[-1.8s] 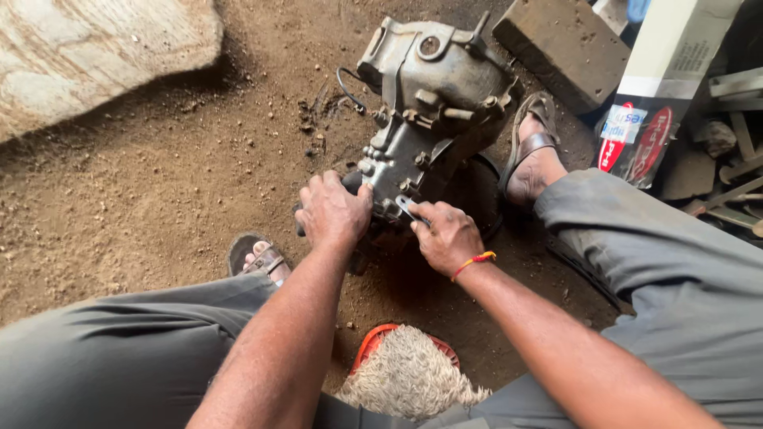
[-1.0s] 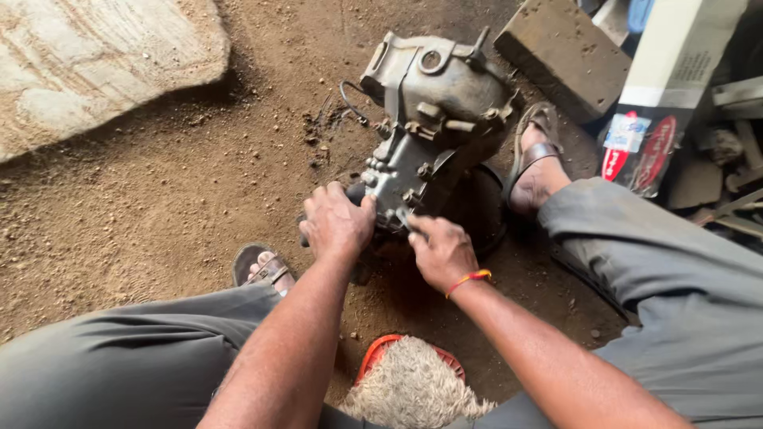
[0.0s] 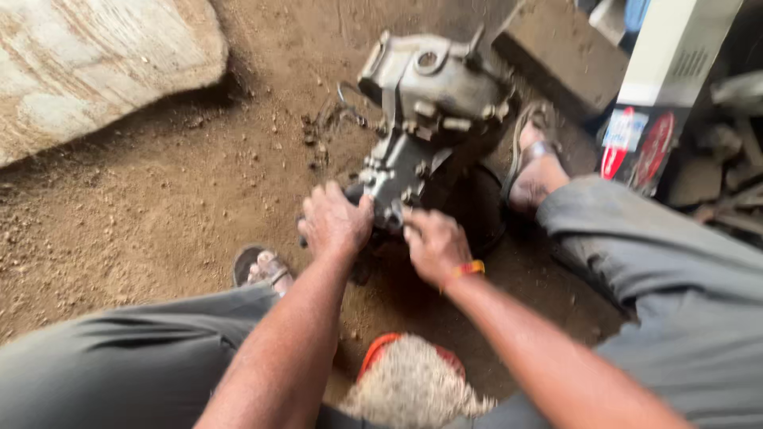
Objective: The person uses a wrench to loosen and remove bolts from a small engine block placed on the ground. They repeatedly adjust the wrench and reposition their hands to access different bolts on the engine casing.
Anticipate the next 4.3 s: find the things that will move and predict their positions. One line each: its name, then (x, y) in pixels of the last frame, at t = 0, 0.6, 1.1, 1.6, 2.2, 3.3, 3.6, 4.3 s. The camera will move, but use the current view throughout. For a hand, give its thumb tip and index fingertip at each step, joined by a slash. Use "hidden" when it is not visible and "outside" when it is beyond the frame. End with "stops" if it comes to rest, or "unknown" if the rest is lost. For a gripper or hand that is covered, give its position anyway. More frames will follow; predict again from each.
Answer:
long flat metal blade tool: (403, 216) (398, 219) (525, 260) (515, 220) (526, 249) (502, 230) (502, 220) (507, 208)
right hand: (404, 222)/(401, 207) (405, 232)/(401, 219) (422, 219)/(416, 210) (425, 213)/(418, 211) (422, 222)/(415, 201) (413, 214)/(396, 212) (422, 214)/(414, 211) (427, 207)/(419, 202)

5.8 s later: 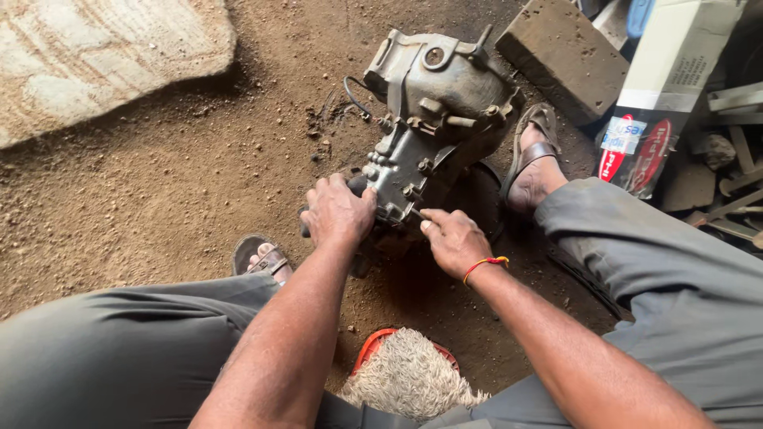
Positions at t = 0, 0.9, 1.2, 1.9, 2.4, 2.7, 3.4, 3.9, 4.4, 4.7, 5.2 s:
long flat metal blade tool: (417, 213) (402, 302) (412, 305) (424, 198) (479, 268) (421, 196) (418, 198) (457, 284) (429, 290) (432, 291) (420, 284)
right hand: (426, 225)/(427, 211) (388, 215)/(386, 207) (400, 220)/(399, 212) (435, 209)/(426, 200) (440, 194)/(427, 188) (433, 203)/(422, 196) (424, 199)/(415, 189) (436, 202)/(429, 201) (417, 211)/(412, 216) stops

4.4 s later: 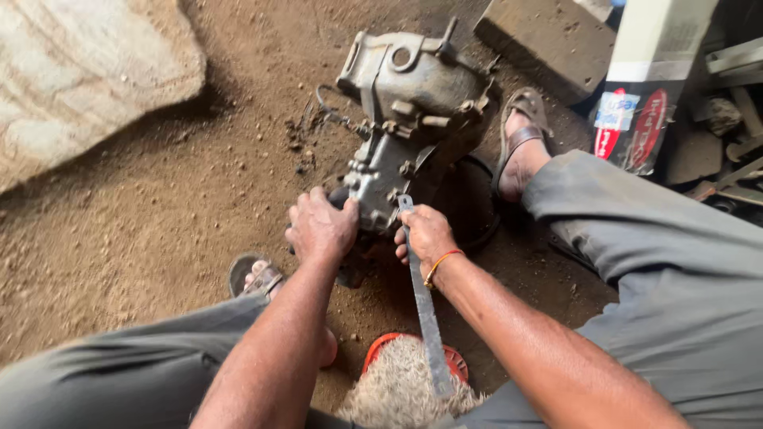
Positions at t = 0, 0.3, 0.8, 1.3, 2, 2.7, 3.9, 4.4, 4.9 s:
long flat metal blade tool: (423, 296) (427, 297) (414, 291) (431, 303) (452, 282) hidden (450, 246) (400, 209) (403, 208)
right hand: (404, 217)/(400, 222) (405, 216)/(401, 223) (403, 213)/(400, 217) (394, 212)/(390, 217) (411, 202)/(409, 209) (411, 196)/(412, 193) (386, 199)/(384, 209) (406, 217)/(409, 210) (402, 222)/(408, 207)

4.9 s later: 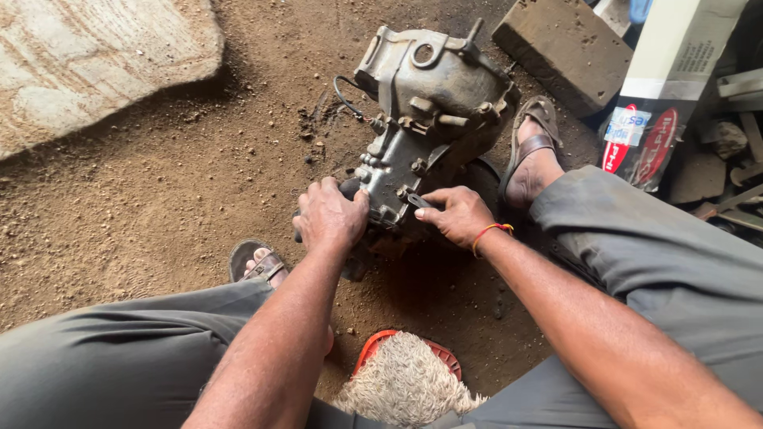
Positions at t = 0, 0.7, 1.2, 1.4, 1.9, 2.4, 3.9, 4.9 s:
long flat metal blade tool: (418, 201) (414, 200) (413, 193) (410, 195) (418, 204) (415, 199) (424, 177) (518, 241)
right hand: (418, 215)/(423, 201) (418, 209)/(420, 200) (416, 197)/(423, 199) (415, 201)/(418, 200) (424, 206)/(430, 190) (422, 207)/(424, 201) (428, 186)/(428, 178) (432, 196)/(440, 183)

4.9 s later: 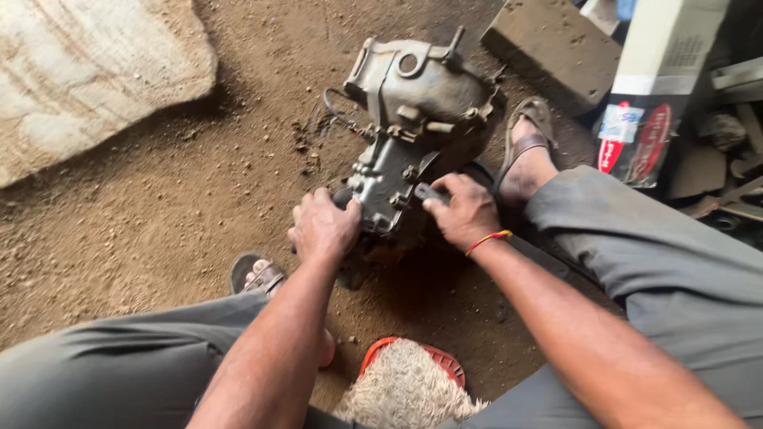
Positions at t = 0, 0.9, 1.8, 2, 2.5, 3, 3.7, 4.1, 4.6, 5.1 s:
long flat metal blade tool: (515, 243) (419, 203) (410, 206) (417, 216) (506, 206) (511, 187) (507, 168) (506, 182) (517, 216) (511, 201)
left hand: (356, 202)/(329, 201) (358, 202)/(330, 199) (356, 200)/(328, 196) (354, 203)/(328, 199) (355, 203)/(328, 200) (356, 202)/(331, 197) (356, 207)/(331, 198) (356, 202)/(332, 197) (360, 194)/(334, 185) (357, 205)/(330, 192)
right hand: (428, 200)/(436, 187) (412, 211)/(421, 200) (406, 217)/(417, 209) (414, 220)/(425, 210) (409, 191)/(414, 179) (407, 192)/(411, 179) (406, 195)/(408, 186) (405, 198)/(407, 188) (410, 196)/(417, 187) (414, 192)/(417, 182)

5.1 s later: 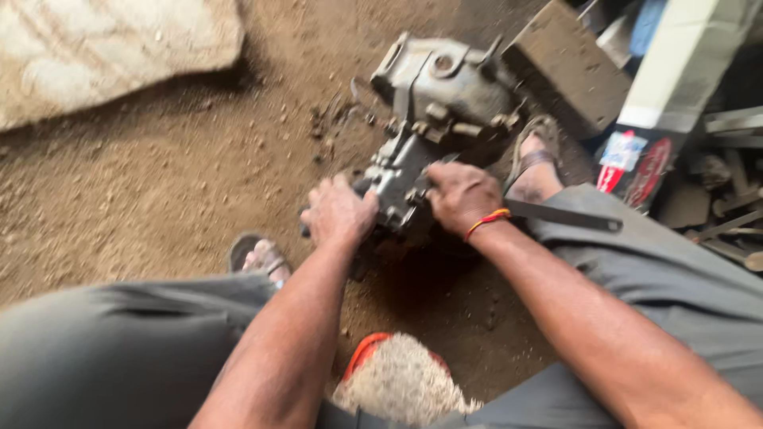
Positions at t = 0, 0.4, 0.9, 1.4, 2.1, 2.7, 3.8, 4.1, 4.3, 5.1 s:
long flat metal blade tool: (525, 210) (515, 170) (497, 139) (507, 137) (520, 167) (513, 147) (523, 168) (604, 173) (706, 188) (747, 179)
dark rag: (360, 186) (361, 189) (363, 188) (360, 187) (358, 188) (356, 188) (357, 187) (357, 182) (364, 144) (376, 150)
left hand: (373, 197)/(344, 182) (374, 195)/(345, 185) (374, 195)/(345, 183) (373, 194)/(344, 184) (369, 197)/(344, 188) (368, 196)/(339, 186) (369, 194)/(341, 184) (368, 190)/(348, 182) (374, 152)/(364, 150) (374, 208)/(379, 191)
right hand: (431, 191)/(435, 182) (428, 186)/(420, 184) (416, 185)/(413, 185) (433, 184)/(419, 180) (430, 181)/(421, 181) (426, 176)/(422, 177) (427, 184)/(424, 174) (482, 182)/(482, 169) (549, 182)/(548, 164) (578, 171)/(582, 151)

